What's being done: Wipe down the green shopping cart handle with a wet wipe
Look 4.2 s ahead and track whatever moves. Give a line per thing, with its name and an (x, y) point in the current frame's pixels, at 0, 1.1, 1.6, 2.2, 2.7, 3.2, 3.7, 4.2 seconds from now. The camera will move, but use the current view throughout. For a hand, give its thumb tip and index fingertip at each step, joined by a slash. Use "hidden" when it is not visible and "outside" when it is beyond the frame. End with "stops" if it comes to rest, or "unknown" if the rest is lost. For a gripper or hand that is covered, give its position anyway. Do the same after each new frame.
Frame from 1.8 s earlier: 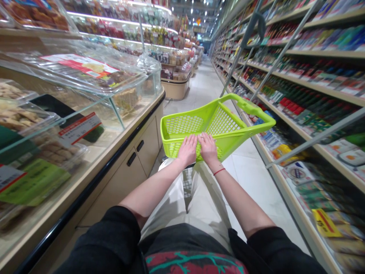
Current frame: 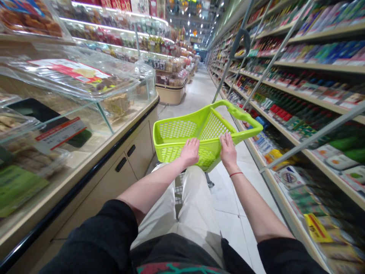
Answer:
white wet wipe: (225, 135) (256, 131) (242, 136) (244, 136) (253, 131) (245, 132) (226, 144) (230, 142)
left hand: (196, 154)/(198, 141) (193, 146)/(203, 140) (202, 145)/(213, 138) (196, 145)/(209, 138) stops
right hand: (224, 147)/(220, 136) (254, 134)/(265, 124) (238, 140)/(250, 130) (240, 138)/(251, 131) (250, 135)/(260, 126) (242, 138)/(251, 127) (224, 148)/(232, 139) (226, 146)/(235, 137)

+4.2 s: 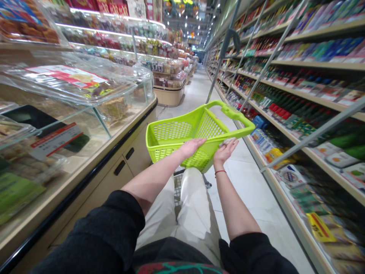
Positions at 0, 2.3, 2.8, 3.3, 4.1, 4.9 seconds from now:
white wet wipe: (229, 142) hidden (217, 147) (213, 142) (212, 149) (212, 145)

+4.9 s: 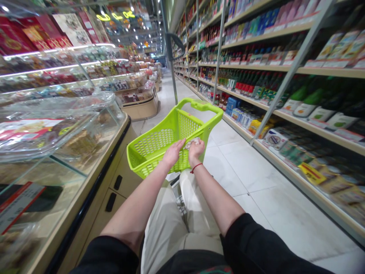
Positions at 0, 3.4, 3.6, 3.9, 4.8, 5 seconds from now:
white wet wipe: (194, 142) hidden (209, 133) (214, 129) (192, 131) (210, 118)

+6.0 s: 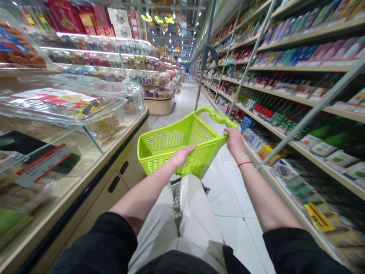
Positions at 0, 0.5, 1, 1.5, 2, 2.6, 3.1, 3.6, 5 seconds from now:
green shopping cart: (185, 144) (185, 142) (186, 142) (184, 141) (185, 140) (184, 137) (185, 138) (183, 136) (177, 141)
white wet wipe: (226, 132) (220, 136) (229, 133) (224, 135) (223, 136) (211, 138) (200, 140) (193, 144) (208, 136)
left hand: (182, 157)/(196, 146) (181, 157)/(194, 146) (183, 155)/(195, 146) (178, 152)/(187, 143) (178, 154)/(184, 140) (188, 152)/(191, 135) (194, 148)/(198, 136) (184, 147)/(188, 135) (153, 145)/(157, 134)
right hand: (226, 135)/(221, 132) (223, 138)/(217, 135) (232, 137)/(227, 132) (229, 141)/(221, 133) (228, 139)/(221, 132) (215, 139)/(209, 135) (205, 141)/(199, 137) (197, 142)/(191, 138) (211, 135)/(206, 132)

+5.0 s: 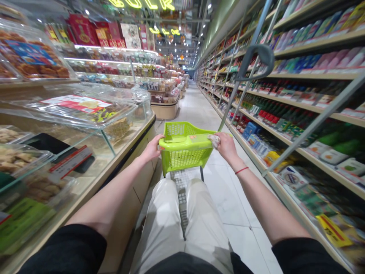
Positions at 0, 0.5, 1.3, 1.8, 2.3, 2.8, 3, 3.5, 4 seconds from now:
white wet wipe: (214, 141) (212, 145) (176, 139) (190, 140) (197, 141) (184, 140) (198, 137) (191, 138) (193, 134)
left hand: (161, 149)/(166, 138) (153, 147)/(158, 135) (171, 154)/(177, 138) (174, 153)/(178, 139) (174, 154)/(178, 140) (172, 155)/(178, 141) (176, 155)/(179, 141) stops
right hand: (217, 140)/(213, 137) (218, 149)/(209, 141) (177, 143)/(174, 135) (189, 140)/(189, 136) (197, 139)/(195, 136) (184, 138)/(182, 137) (196, 137)/(193, 137) (190, 136)/(188, 135) (193, 134)/(190, 134)

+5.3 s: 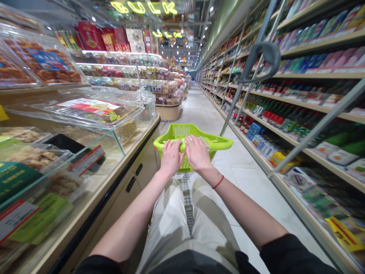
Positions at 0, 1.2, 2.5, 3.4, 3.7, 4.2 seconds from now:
white wet wipe: (186, 141) hidden (181, 141) (192, 136) (188, 140) (199, 137)
right hand: (188, 145)/(186, 137) (181, 138)/(182, 139) (182, 143)/(181, 140) (193, 133)/(195, 138) (190, 134)/(192, 137) (199, 135)/(199, 138)

